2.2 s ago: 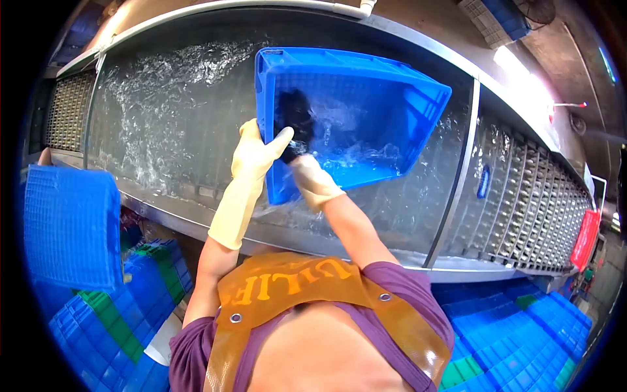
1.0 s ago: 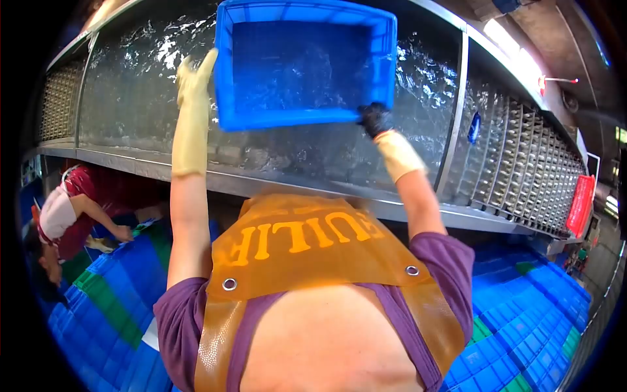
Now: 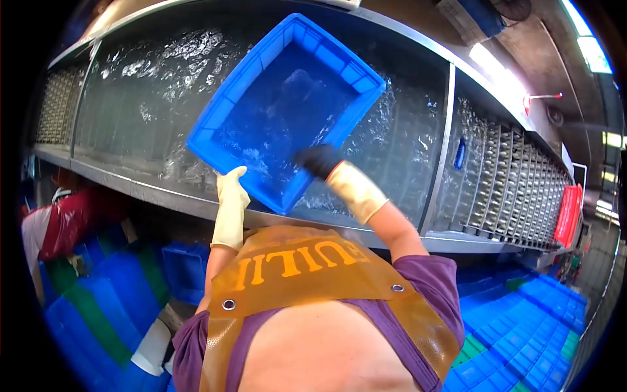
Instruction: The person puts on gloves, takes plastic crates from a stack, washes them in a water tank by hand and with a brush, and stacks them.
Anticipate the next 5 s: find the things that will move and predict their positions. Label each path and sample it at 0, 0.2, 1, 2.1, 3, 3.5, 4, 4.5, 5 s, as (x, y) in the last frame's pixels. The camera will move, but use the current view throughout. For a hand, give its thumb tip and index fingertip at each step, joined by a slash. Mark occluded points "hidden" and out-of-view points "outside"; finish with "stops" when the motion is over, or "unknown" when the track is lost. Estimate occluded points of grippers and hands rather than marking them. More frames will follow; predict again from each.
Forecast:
blue plastic crate: (286, 113) (286, 110) (287, 157) (388, 122) (372, 126) (360, 134) (344, 129) (359, 133) (416, 176)
blue and white scrub brush: (460, 153) (460, 153) (460, 153) (460, 153) (478, 157) (380, 140) (389, 143) (403, 118) (378, 180)
left hand: (243, 167)/(236, 158) (229, 145)/(212, 130) (226, 305)/(210, 260) (410, 147)/(392, 97) (381, 161)/(367, 146) (363, 180)/(352, 160) (347, 182)/(338, 159) (355, 180)/(347, 156) (388, 225)/(373, 193)
right hand: (300, 161)/(301, 159) (368, 107)/(376, 105) (355, 130)/(347, 116) (467, 160)/(466, 158) (478, 158)/(484, 158) (399, 144)/(396, 130) (399, 143)/(398, 135) (411, 121)/(411, 119) (391, 163)/(392, 161)

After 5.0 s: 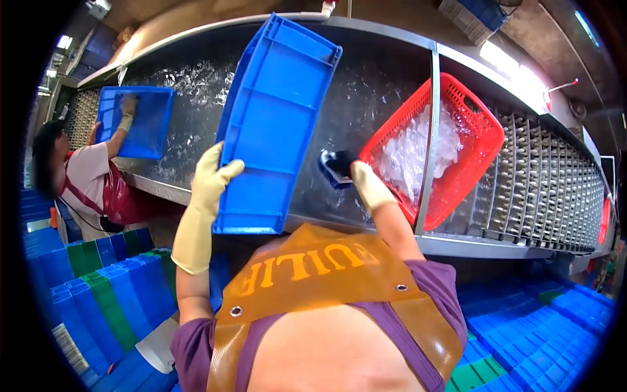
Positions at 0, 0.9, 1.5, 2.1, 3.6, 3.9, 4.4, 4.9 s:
blue plastic crate: (274, 127) (285, 121) (245, 121) (228, 192) (241, 193) (239, 193) (236, 192) (227, 183)
blue and white scrub brush: (334, 169) (371, 71) (342, 88) (323, 183) (317, 144) (302, 116) (288, 87) (327, 86)
left hand: (242, 164)/(238, 144) (279, 161)/(272, 140) (234, 177)/(228, 144) (264, 235)/(246, 202) (282, 239)/(258, 208) (284, 243)/(259, 211) (281, 247)/(258, 210) (276, 241)/(252, 207)
right hand: (334, 148)/(341, 148) (366, 69)/(368, 60) (339, 81)/(342, 67) (317, 180)/(317, 169) (319, 144)/(319, 143) (315, 121)/(310, 105) (297, 97)/(285, 92) (316, 99)/(314, 93)

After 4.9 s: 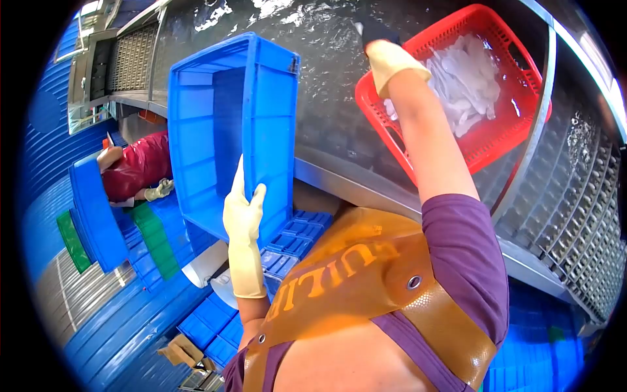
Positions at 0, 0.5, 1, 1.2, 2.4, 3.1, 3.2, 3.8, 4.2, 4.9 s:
blue plastic crate: (232, 135) (233, 143) (228, 146) (232, 149) (238, 340) (273, 341) (272, 340) (257, 343) (257, 343) hidden
blue and white scrub brush: (361, 29) (337, 41) (573, 98) (564, 135) (378, 169) (352, 167) (360, 167) (380, 184) (351, 209) (567, 319)
left hand: (265, 187)/(247, 158) (264, 187)/(245, 154) (258, 197)/(237, 167) (257, 201)/(237, 171) (259, 366)/(244, 368) (300, 357)/(299, 352) (298, 358)/(297, 353) (282, 358)/(268, 352) (289, 298)/(272, 276) (564, 335)/(593, 295)
right hand: (342, 45)/(343, 38) (335, 52)/(336, 33) (566, 93)/(578, 89) (573, 133)/(573, 127) (380, 167)/(368, 156) (348, 167)/(343, 156) (358, 164)/(353, 153) (375, 184)/(374, 166) (351, 216)/(360, 194) (565, 325)/(570, 301)

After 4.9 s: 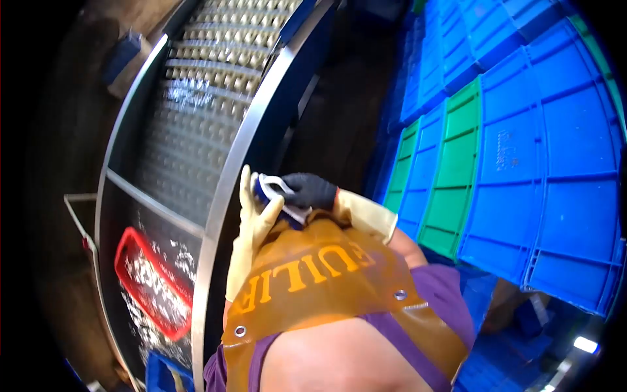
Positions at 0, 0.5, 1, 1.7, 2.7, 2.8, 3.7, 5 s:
blue and white scrub brush: (277, 197) (300, 89) outside outside outside outside outside outside
red basket of white spoons: outside outside outside outside outside outside outside (159, 157)
left hand: (283, 201)/(251, 171) (303, 76)/(301, 80) outside outside outside outside outside outside
right hand: (279, 201)/(271, 192) (335, 99)/(332, 91) (372, 38)/(369, 38) outside outside outside outside outside

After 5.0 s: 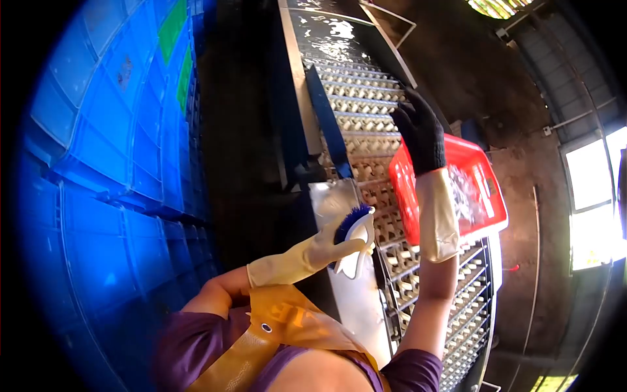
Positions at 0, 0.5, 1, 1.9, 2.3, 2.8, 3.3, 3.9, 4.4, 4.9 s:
blue and white scrub brush: (355, 238) (230, 155) (241, 114) (241, 49) (254, 15) (272, 14) (354, 22) hidden hidden hidden
red basket of white spoons: (453, 191) (453, 191) (453, 191) (453, 191) (453, 191) (453, 191) (453, 191) (453, 191) (453, 191) outside
left hand: (363, 246)/(367, 215) (227, 141)/(232, 137) (242, 101)/(240, 106) (240, 38)/(241, 46) (261, 5)/(255, 10) (265, 1)/(266, 6) outside (187, 2)/(189, 3) outside outside
right hand: (396, 118)/(409, 97) (322, 155)/(328, 132) (302, 127)/(302, 106) (303, 72)/(314, 65) (262, 16)/(266, 12) (273, 13)/(274, 19) (343, 4)/(348, 7) outside outside (307, 1)/(315, 4)

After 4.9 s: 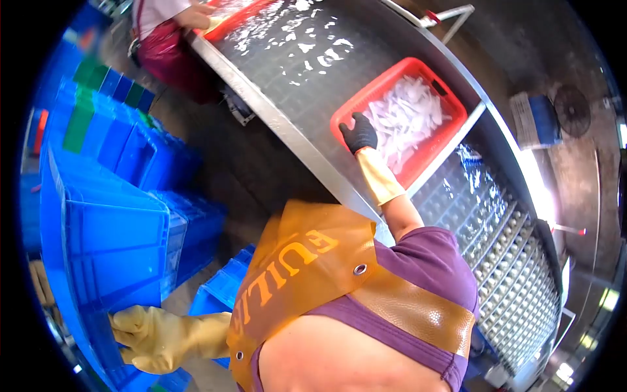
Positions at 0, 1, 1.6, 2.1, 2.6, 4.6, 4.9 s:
red basket of white spoons: (402, 122) (378, 55) (400, 109) (374, 80) (326, 58) (298, 4) (298, 4)
blue plastic crate: (106, 257) (435, 174) (426, 229) (424, 244) (421, 241) (409, 86) (425, 86)
left hand: (126, 338)/(113, 329) (403, 102)/(395, 109) (368, 97)/(371, 89) (342, 65)/(346, 59) (291, 34)/(289, 32) (372, 60)/(359, 45) (391, 64)/(377, 47)
right hand: (340, 127)/(354, 116) (456, 252)/(458, 254) (442, 283)/(452, 291) (439, 290)/(449, 298) (438, 289)/(448, 301) (387, 148)/(399, 145) (364, 107)/(365, 103)

